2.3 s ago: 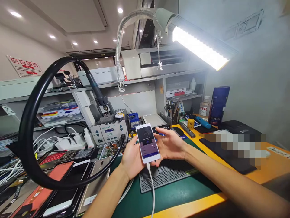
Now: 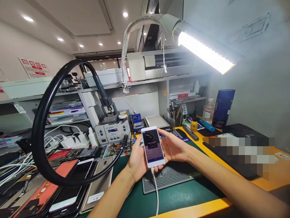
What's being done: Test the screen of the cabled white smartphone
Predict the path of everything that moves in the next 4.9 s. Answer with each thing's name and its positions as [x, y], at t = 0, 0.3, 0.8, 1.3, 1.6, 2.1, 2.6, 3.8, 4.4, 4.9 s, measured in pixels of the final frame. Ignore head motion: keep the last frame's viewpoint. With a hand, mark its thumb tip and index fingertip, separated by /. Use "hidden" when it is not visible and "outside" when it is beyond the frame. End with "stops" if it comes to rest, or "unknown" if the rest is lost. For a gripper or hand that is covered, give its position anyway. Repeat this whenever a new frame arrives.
small yellow bottle: [194, 126] [194, 126] [194, 126] [194, 126] [194, 126] [194, 126] [194, 126] [194, 126] [194, 126] [184, 122]
left hand: [147, 135]/[163, 141] [145, 134]/[163, 143] [145, 134]/[163, 137] [145, 134]/[162, 137] [144, 134]/[162, 141] [142, 133]/[158, 140] stops

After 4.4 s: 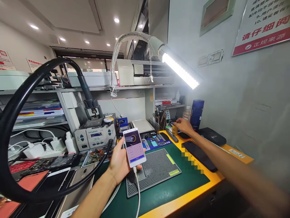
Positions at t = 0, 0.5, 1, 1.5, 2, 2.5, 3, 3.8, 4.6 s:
small yellow bottle: [175, 129] [166, 125] [165, 127] stops
right hand: [174, 123]/[176, 123] [170, 118]/[171, 120] [166, 122]/[167, 123] [163, 123]/[165, 122] [160, 128]/[161, 127] [164, 123]/[165, 122] [165, 123]/[167, 121] [173, 134]/[176, 134] [163, 125]/[167, 126]

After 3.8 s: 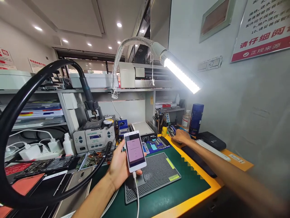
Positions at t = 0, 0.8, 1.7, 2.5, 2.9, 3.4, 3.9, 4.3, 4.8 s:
right hand: [173, 138]/[176, 138] [163, 128]/[166, 130] [145, 133]/[142, 137] [140, 157]/[134, 149] [137, 148]/[134, 149] [141, 140]/[134, 149] [142, 139]/[135, 148] [143, 140]/[134, 147] [153, 132]/[153, 138]

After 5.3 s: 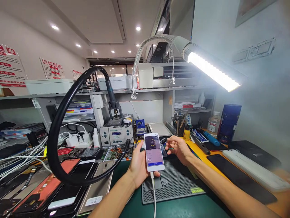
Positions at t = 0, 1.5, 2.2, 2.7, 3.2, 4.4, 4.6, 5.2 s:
left hand: [145, 140]/[161, 147] [150, 143]/[162, 151] [149, 142]/[160, 151] [147, 140]/[160, 150] [144, 138]/[159, 146] [148, 142]/[160, 147] stops
right hand: [168, 141]/[169, 142] [170, 150]/[168, 152] [169, 151]/[166, 152] [169, 149]/[162, 136] [166, 150]/[162, 134] [159, 148]/[154, 139] stops

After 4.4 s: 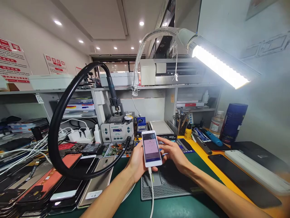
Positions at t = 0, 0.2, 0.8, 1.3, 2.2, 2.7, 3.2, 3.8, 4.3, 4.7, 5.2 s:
right hand: [159, 146]/[154, 137] [160, 147]/[155, 136] [160, 146]/[155, 137] [161, 145]/[156, 137] [160, 146]/[156, 137] [160, 146]/[156, 138] [159, 147]/[155, 141] [159, 147]/[155, 141] [159, 150]/[155, 141] [160, 156]/[154, 147] [160, 158]/[154, 150]

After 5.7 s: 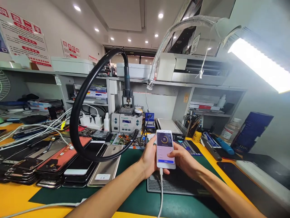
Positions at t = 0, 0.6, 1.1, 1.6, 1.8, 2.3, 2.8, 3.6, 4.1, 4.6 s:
left hand: [159, 135]/[175, 148] [158, 135]/[175, 147] [155, 137]/[173, 147] [157, 138]/[173, 149] [158, 138]/[172, 150] [157, 138]/[171, 150] [157, 140]/[171, 150] [161, 141]/[175, 151] [159, 140]/[174, 152] [157, 140]/[169, 153]
right hand: [169, 155]/[163, 146] [171, 158]/[163, 147] [168, 148]/[163, 148] [169, 156]/[162, 150] [171, 154]/[164, 152] [171, 155]/[165, 155] [170, 155]/[164, 156] [166, 161]/[164, 154] [168, 157]/[163, 154] [169, 155]/[162, 153]

